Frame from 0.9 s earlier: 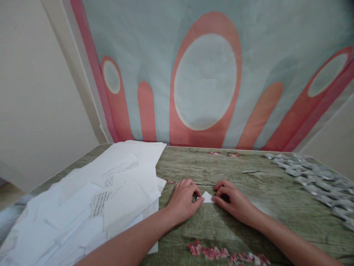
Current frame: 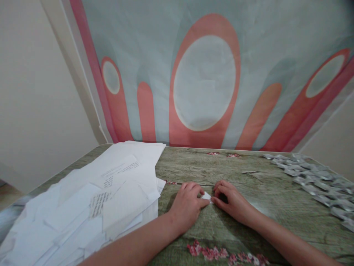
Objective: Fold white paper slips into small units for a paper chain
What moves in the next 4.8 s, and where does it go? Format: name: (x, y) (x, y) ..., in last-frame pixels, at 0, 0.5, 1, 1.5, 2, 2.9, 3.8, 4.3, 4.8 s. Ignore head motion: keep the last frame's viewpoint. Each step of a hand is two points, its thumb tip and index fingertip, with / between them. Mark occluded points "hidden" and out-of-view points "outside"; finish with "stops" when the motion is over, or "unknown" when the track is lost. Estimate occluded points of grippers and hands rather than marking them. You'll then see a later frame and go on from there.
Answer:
left hand: (206, 205)/(212, 205) (205, 206)/(208, 200) (205, 203)/(207, 199) (203, 204)/(206, 198) (203, 202)/(205, 199) (196, 201)/(195, 204) (201, 199)/(202, 194) (202, 201)/(203, 199) (202, 197)/(203, 197)
right hand: (214, 198)/(217, 201) (218, 195)/(213, 194) (213, 203)/(206, 200) (218, 200)/(211, 198) (213, 203)/(207, 201) (215, 204)/(206, 201) (214, 199)/(206, 192) (214, 200)/(205, 193) (217, 198)/(214, 193)

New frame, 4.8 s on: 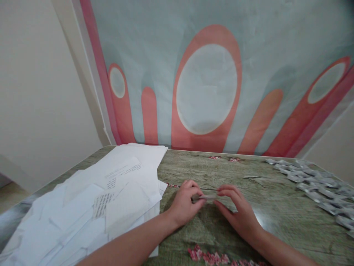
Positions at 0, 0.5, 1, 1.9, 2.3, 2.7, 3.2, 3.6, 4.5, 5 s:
small folded white paper: (209, 197) (209, 197) (210, 200) (210, 191) (211, 191) (212, 191) (210, 191) (210, 190) (210, 193) (208, 199)
left hand: (204, 200)/(205, 200) (207, 201)/(205, 202) (205, 202)/(209, 204) (201, 193)/(202, 190) (200, 190)/(202, 189) (204, 194)/(206, 192) (203, 193)/(204, 193) (203, 192)/(206, 193) (207, 199)/(207, 192) (208, 201)/(207, 206)
right hand: (219, 202)/(216, 197) (220, 200)/(214, 195) (219, 202)/(215, 201) (220, 194)/(218, 197) (219, 194)/(218, 197) (219, 194)/(217, 197) (219, 195)/(217, 198) (219, 193)/(216, 195) (218, 195)/(219, 189) (219, 192)/(214, 196)

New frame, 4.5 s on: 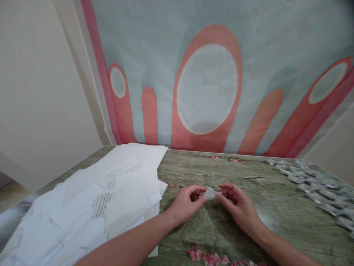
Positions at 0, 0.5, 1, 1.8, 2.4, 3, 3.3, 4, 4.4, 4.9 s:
small folded white paper: (210, 194) (208, 199) (207, 199) (205, 200) (206, 202) (209, 195) stops
left hand: (207, 199)/(207, 192) (208, 201)/(207, 207) (208, 201)/(206, 206) (207, 204)/(207, 208) (210, 207)/(207, 211) (203, 185)/(207, 197) (201, 183)/(208, 200) (205, 189)/(210, 203) (206, 192)/(208, 203) (204, 192)/(207, 203)
right hand: (218, 195)/(219, 189) (219, 193)/(214, 196) (216, 198)/(214, 214) (214, 203)/(214, 213) (213, 208)/(219, 219) (216, 199)/(218, 211) (216, 199)/(218, 210) (216, 197)/(218, 208) stops

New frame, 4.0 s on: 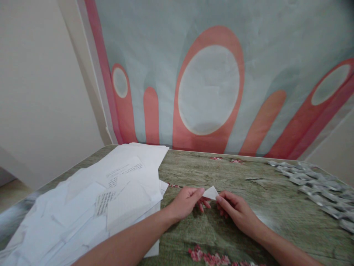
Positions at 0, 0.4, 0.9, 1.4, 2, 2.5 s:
left hand: (206, 189)/(211, 203) (207, 192)/(209, 204) (205, 192)/(208, 203) (207, 193)/(207, 206) (208, 197)/(209, 195) (211, 199)/(209, 190)
right hand: (217, 198)/(219, 209) (217, 198)/(220, 210) (217, 196)/(219, 208) (218, 196)/(220, 207) (218, 198)/(221, 211) (215, 206)/(214, 209)

